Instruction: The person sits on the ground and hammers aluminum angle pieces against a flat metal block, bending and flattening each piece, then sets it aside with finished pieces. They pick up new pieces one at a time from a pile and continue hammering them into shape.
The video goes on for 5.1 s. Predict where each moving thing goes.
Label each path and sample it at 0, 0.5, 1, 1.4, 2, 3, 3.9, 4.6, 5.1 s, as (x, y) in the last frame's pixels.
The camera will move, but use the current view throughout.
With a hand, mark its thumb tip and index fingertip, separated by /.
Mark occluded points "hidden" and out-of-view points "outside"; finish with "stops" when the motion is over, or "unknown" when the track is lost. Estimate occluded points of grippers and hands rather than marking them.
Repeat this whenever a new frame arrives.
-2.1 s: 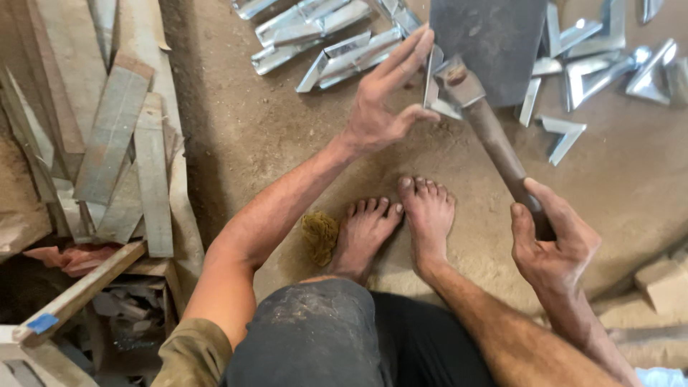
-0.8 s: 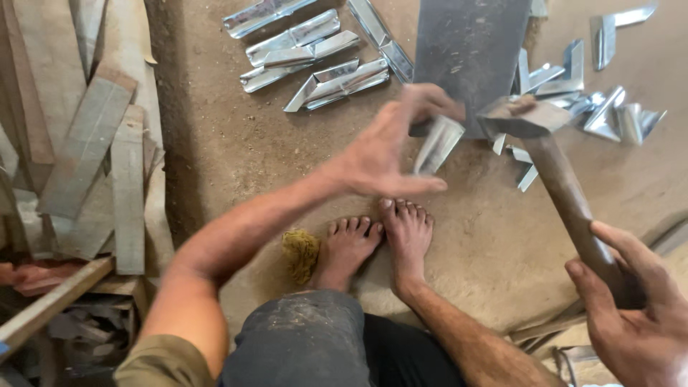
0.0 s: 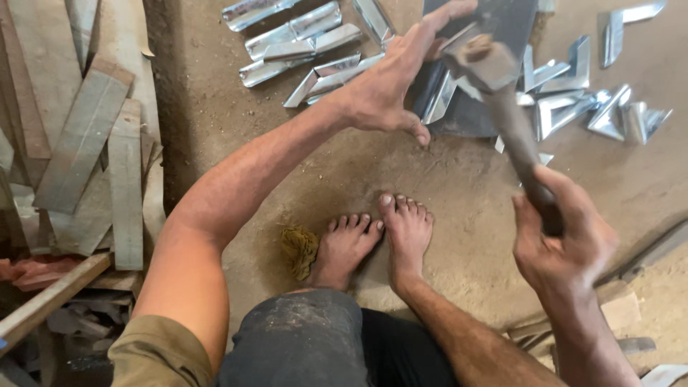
wooden-handled hammer: (512, 129) (509, 150) (546, 190) (518, 174) (531, 131) (479, 185) (495, 167) (470, 166) (466, 219)
shiny aluminum angle piece: (445, 88) (443, 84) (457, 69) (454, 75) (450, 81) (409, 129) (410, 113) (408, 114) (396, 100)
left hand: (428, 154)/(461, 3) (424, 152)/(469, 9) (489, 113)/outside (431, 164)/(474, 30) (427, 153)/(459, 5) (424, 154)/(413, 99) (414, 130)/(411, 79) (433, 143)/(426, 58) (381, 89)/(387, 57)
right hand: (520, 191)/(545, 167) (510, 205)/(532, 191) (534, 231)/(566, 224) (515, 205)/(533, 199) (525, 201)/(560, 168) (499, 244)/(519, 224) (506, 224)/(524, 203) (486, 223)/(498, 201) (474, 254)/(498, 237)

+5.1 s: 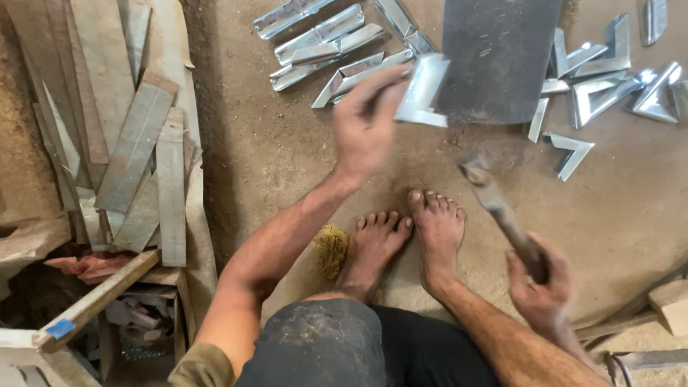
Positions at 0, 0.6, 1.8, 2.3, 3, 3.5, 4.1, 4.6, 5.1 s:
wooden-handled hammer: (502, 215) (446, 200) hidden (426, 154) (502, 182) (487, 151) (498, 157) (569, 149) (597, 161)
shiny aluminum angle piece: (337, 46) (319, 51) (463, 169) (445, 198) (444, 93) (445, 101) (444, 105) (490, 20) (473, 111)
left hand: (408, 85)/(413, 53) (303, 71)/(310, 55) (479, 152)/(468, 145) (426, 221)/(459, 166) (456, 138)/(442, 42) (453, 136)/(448, 50) (457, 135)/(450, 44) (505, 44)/outside (476, 153)/(485, 75)
right hand: (512, 252)/(538, 234) (477, 210)/(484, 193) (453, 193)/(462, 187) (458, 211)/(441, 221) (517, 243)/(540, 216) (507, 217)/(525, 188) (513, 217)/(531, 185) (548, 221)/(590, 194) (606, 253)/(639, 207)

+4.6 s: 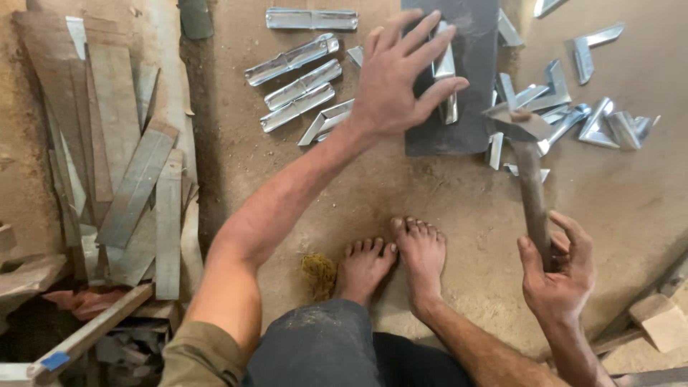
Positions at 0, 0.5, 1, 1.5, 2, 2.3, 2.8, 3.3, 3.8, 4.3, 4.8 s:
wooden-handled hammer: (529, 177) (545, 187) (561, 173) (494, 140) (490, 168) (515, 182) (508, 155) (508, 145) (507, 149) (491, 179) (488, 183)
shiny aluminum angle piece: (445, 73) (439, 147) (433, 106) (438, 117) (432, 119) (432, 122) (438, 108) (439, 112) (440, 113) (412, 153) (410, 150)
left hand: (460, 92)/(450, 30) (445, 184)/(447, 118) (428, 172)/(429, 76) (431, 172)/(443, 53) (426, 174)/(451, 58) (455, 117)/(451, 47) (432, 169)/(433, 47) (424, 173)/(444, 49) (427, 170)/(447, 44) (430, 177)/(415, 136) (427, 167)/(396, 121)
right hand: (523, 244)/(556, 218) (571, 271)/(593, 227) (574, 248)/(602, 210) (513, 197)/(531, 165) (510, 219)/(522, 201) (529, 220)/(545, 209) (526, 200)/(539, 189) (516, 214)/(541, 184) (515, 204)/(538, 175) (505, 241)/(526, 210) (508, 242)/(523, 217)

